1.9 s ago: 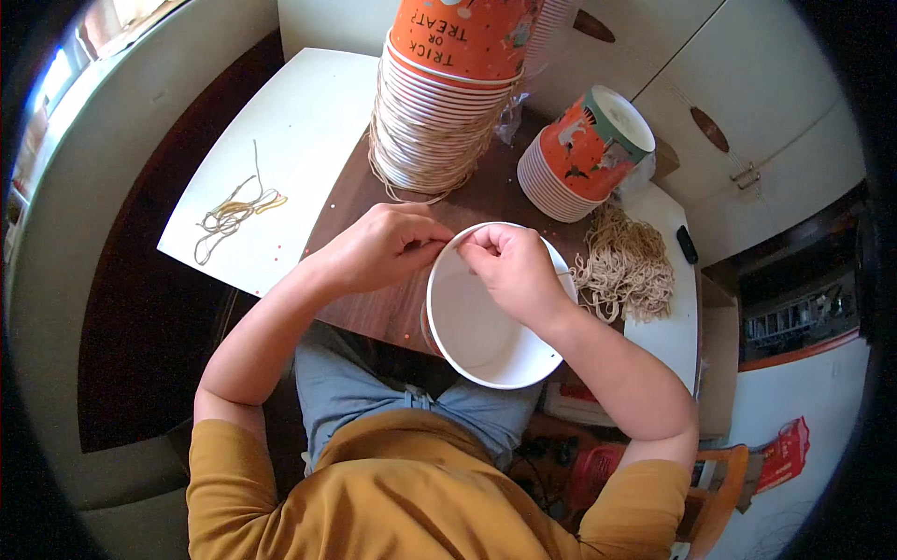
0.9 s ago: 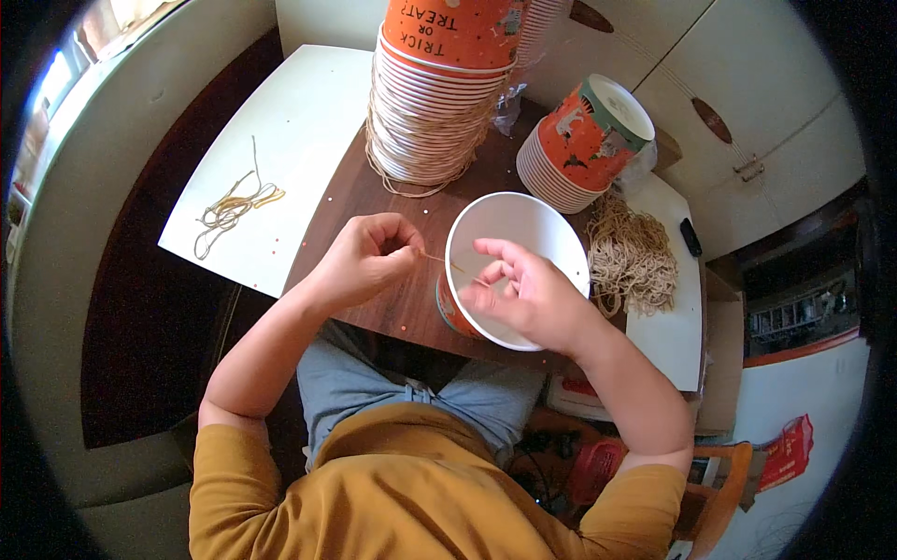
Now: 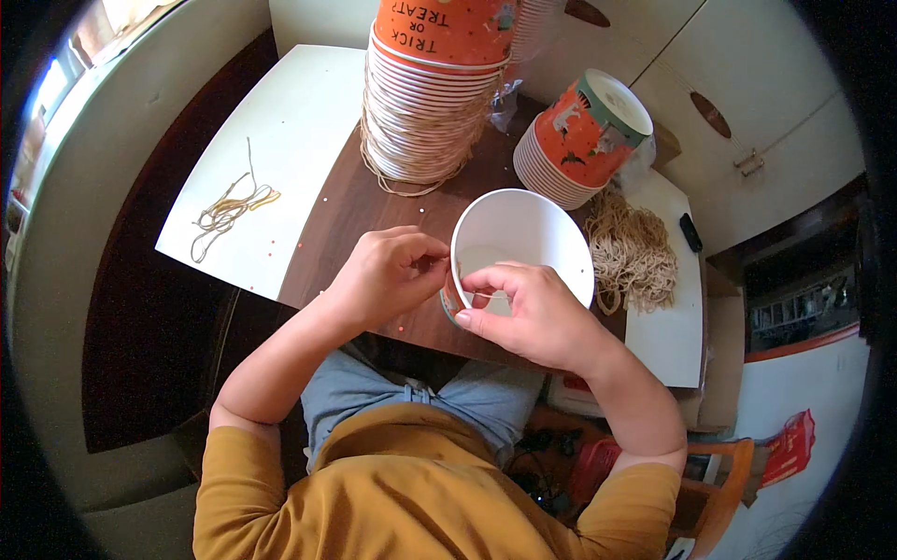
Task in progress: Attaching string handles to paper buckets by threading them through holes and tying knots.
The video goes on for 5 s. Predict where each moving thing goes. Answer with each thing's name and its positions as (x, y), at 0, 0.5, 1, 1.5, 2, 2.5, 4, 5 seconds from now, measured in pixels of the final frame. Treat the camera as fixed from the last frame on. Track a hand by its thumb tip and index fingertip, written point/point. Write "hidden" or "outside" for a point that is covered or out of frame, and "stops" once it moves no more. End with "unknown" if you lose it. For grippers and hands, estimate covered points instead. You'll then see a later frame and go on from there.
orange paper bucket with white inside: (517, 263) (509, 257) (503, 252) (515, 250) (521, 248) (520, 246) (537, 228) (539, 229)
piece of tan twine: (461, 276) (449, 273) (422, 274) (441, 277) (458, 280) (463, 271) (495, 287) (505, 294)
left hand: (443, 268)/(444, 253) (405, 258)/(407, 264) (390, 280)/(399, 247) (410, 285)/(409, 275) (452, 290)/(446, 273) (417, 295)/(415, 264) (483, 279)/(491, 281) (499, 264)/(494, 269)
right hand: (465, 316)/(464, 289) (486, 328)/(491, 284) (476, 329)/(479, 305) (491, 323)/(491, 305) (499, 319)/(500, 306) (506, 312)/(502, 294) (475, 300)/(472, 280) (520, 299)/(523, 289)

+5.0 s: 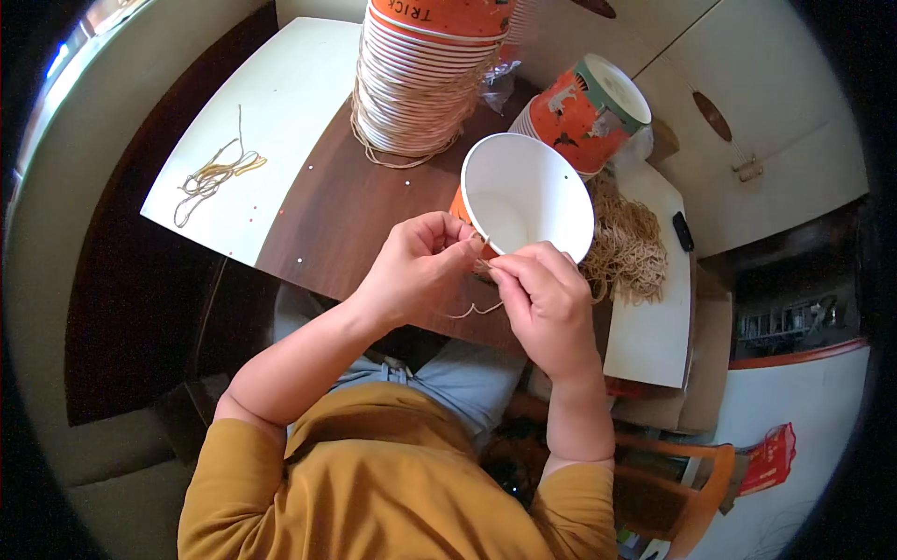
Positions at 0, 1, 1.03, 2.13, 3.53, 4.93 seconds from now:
orange paper bucket with white inside: (523, 203) (487, 208) (488, 208) (486, 206) (486, 213) (486, 217)
piece of tan twine: (484, 269) (444, 219) (443, 219) (431, 230) (431, 235) (437, 239)
left hand: (479, 237)/(474, 242) (431, 219)/(432, 210) (431, 220)/(432, 211) (420, 234)/(418, 227) (422, 241)/(416, 241) (430, 250)/(423, 249)
right hand: (499, 275)/(502, 264) (455, 214)/(451, 208) (454, 216)/(449, 209) (444, 235)/(441, 225) (442, 238)/(446, 237) (440, 235)/(436, 234)

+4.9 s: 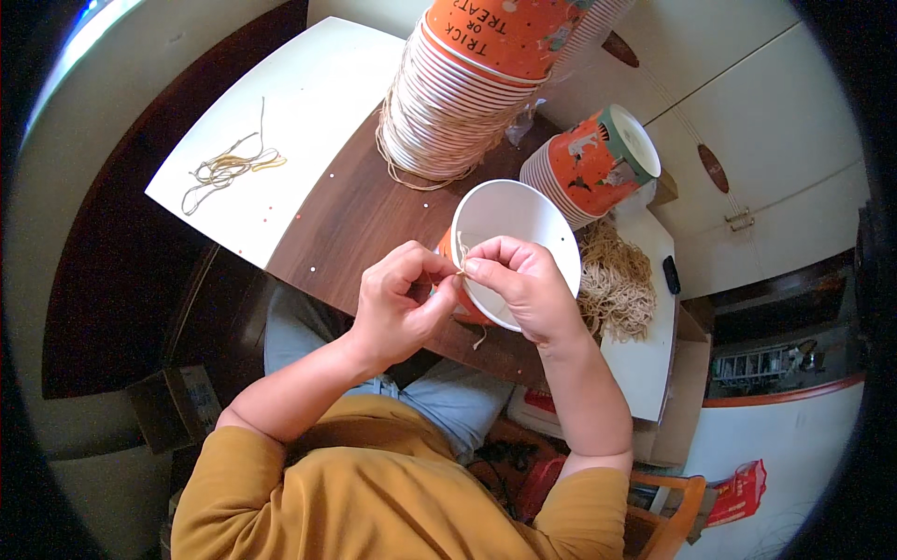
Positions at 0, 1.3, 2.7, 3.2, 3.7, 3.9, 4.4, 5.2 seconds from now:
orange paper bucket with white inside: (510, 253) (503, 271) (489, 254) (482, 254) (481, 251) (476, 254) stops
piece of tan twine: (461, 269) (453, 323) (447, 287) (449, 283) (443, 287) (430, 269) (426, 274) (424, 274)
left hand: (454, 279)/(447, 277) (426, 310)/(434, 298) (432, 288)/(433, 278) (435, 289)/(438, 275) (429, 292)/(434, 274) (420, 277)/(415, 264) (420, 272)/(425, 275) (419, 282)/(419, 263)
right hand: (465, 266)/(461, 263) (468, 352)/(473, 344) (452, 285)/(456, 278) (456, 286)/(460, 276) (453, 296)/(451, 283) (437, 301)/(429, 270) (437, 278)/(435, 267) (439, 279)/(434, 272)

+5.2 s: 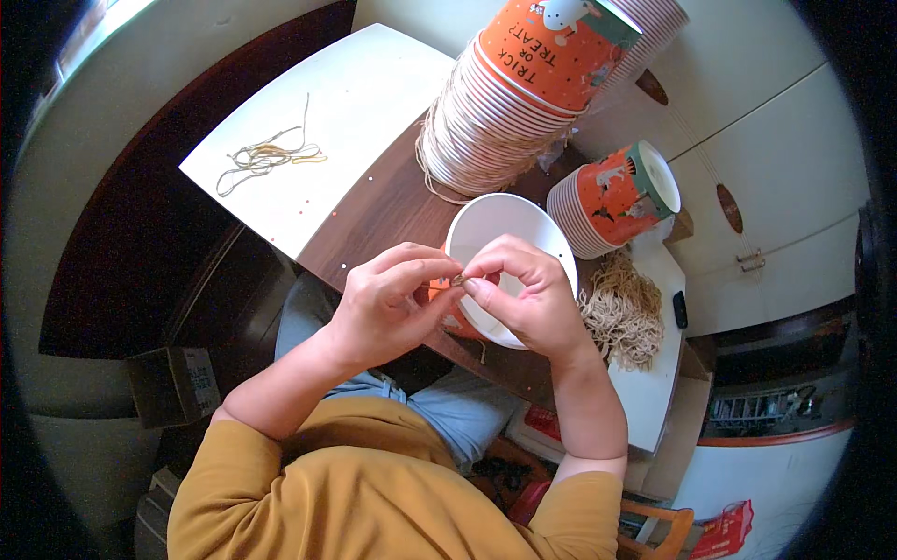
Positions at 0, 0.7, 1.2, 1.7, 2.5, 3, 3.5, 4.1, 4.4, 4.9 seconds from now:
orange paper bucket with white inside: (506, 269) (512, 274) (517, 274) (524, 278) (528, 252) (531, 251) (537, 250) (539, 249) (537, 249) (535, 257)
piece of tan twine: (458, 281) (432, 301) (441, 313) (452, 313) (466, 300) (463, 304) (485, 296) (483, 299) (485, 296) (467, 324)
left hand: (453, 288)/(456, 270) (414, 293)/(417, 294) (442, 308)/(449, 287) (438, 316)/(441, 310) (451, 313)/(452, 314) (440, 289)/(450, 300) (468, 303)/(458, 318) (460, 288)/(467, 302) (469, 308)/(462, 312) (449, 350)/(441, 352)
right hand: (471, 287)/(468, 281) (457, 312)/(459, 299) (462, 313)/(468, 304) (478, 308)/(485, 303) (493, 307)/(476, 290) (475, 298)/(466, 295) (487, 303)/(480, 305) (490, 302)/(481, 305) (491, 306)/(480, 307) (467, 329)/(474, 317)

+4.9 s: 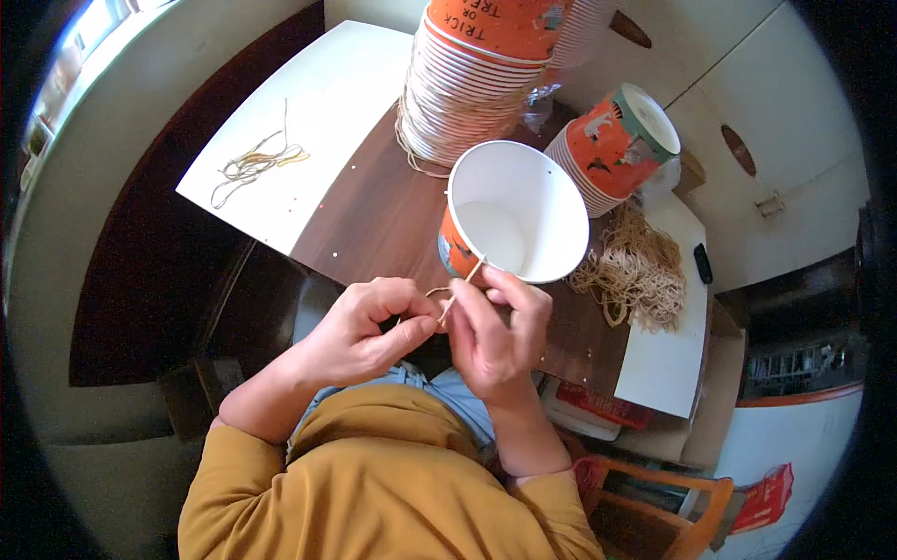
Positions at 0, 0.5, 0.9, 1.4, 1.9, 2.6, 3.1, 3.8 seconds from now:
orange paper bucket with white inside: (514, 214) (547, 230) (526, 241) (531, 249) stops
piece of tan twine: (454, 294) (464, 349) (480, 385) (581, 287) (552, 225) (519, 266) stops
left hand: (436, 322)/(431, 326) (379, 437)/(355, 437) (380, 494)/(372, 480) (581, 257)/(557, 261) (472, 216)/(463, 250) (501, 224)/(499, 255) (487, 224)/(476, 253) (468, 185)/(470, 180)
right hand: (459, 301)/(459, 286) (511, 292)/(515, 288) (538, 323)/(538, 317) (595, 281)/(556, 209) (601, 221)/(603, 228) (510, 234)/(506, 235) (502, 238)/(495, 231) (505, 200)/(507, 210)

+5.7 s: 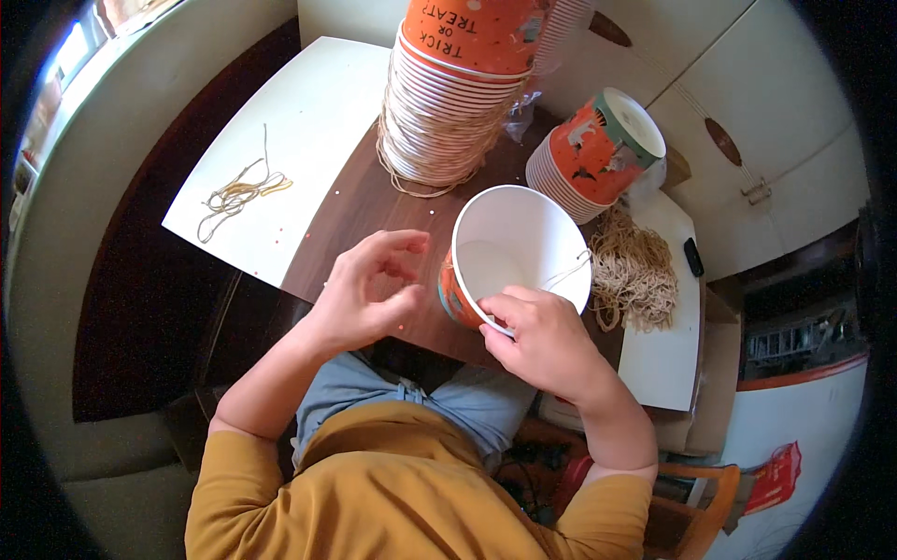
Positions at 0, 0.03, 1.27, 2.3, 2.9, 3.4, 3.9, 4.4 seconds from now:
orange paper bucket with white inside: (516, 260) (515, 261) (506, 233) (502, 239) (501, 235) (504, 235) (498, 228) (489, 226)
piece of tan twine: (554, 281) (553, 281) (490, 279) (482, 316) (467, 306) (466, 305) (468, 286) (455, 286)
left hand: (414, 281)/(425, 249) (422, 282)/(430, 246) (441, 305)/(441, 315) (431, 281)/(446, 279) (429, 277)/(445, 277) (426, 275)/(440, 271) (449, 276)/(452, 270) (435, 259)/(442, 252)
right hand: (486, 331)/(486, 311) (487, 330)/(486, 312) (508, 305)/(528, 293) (460, 332)/(462, 314) (450, 319)/(438, 279) (448, 309)/(429, 308) (470, 298)/(477, 290) (479, 281)/(479, 264)

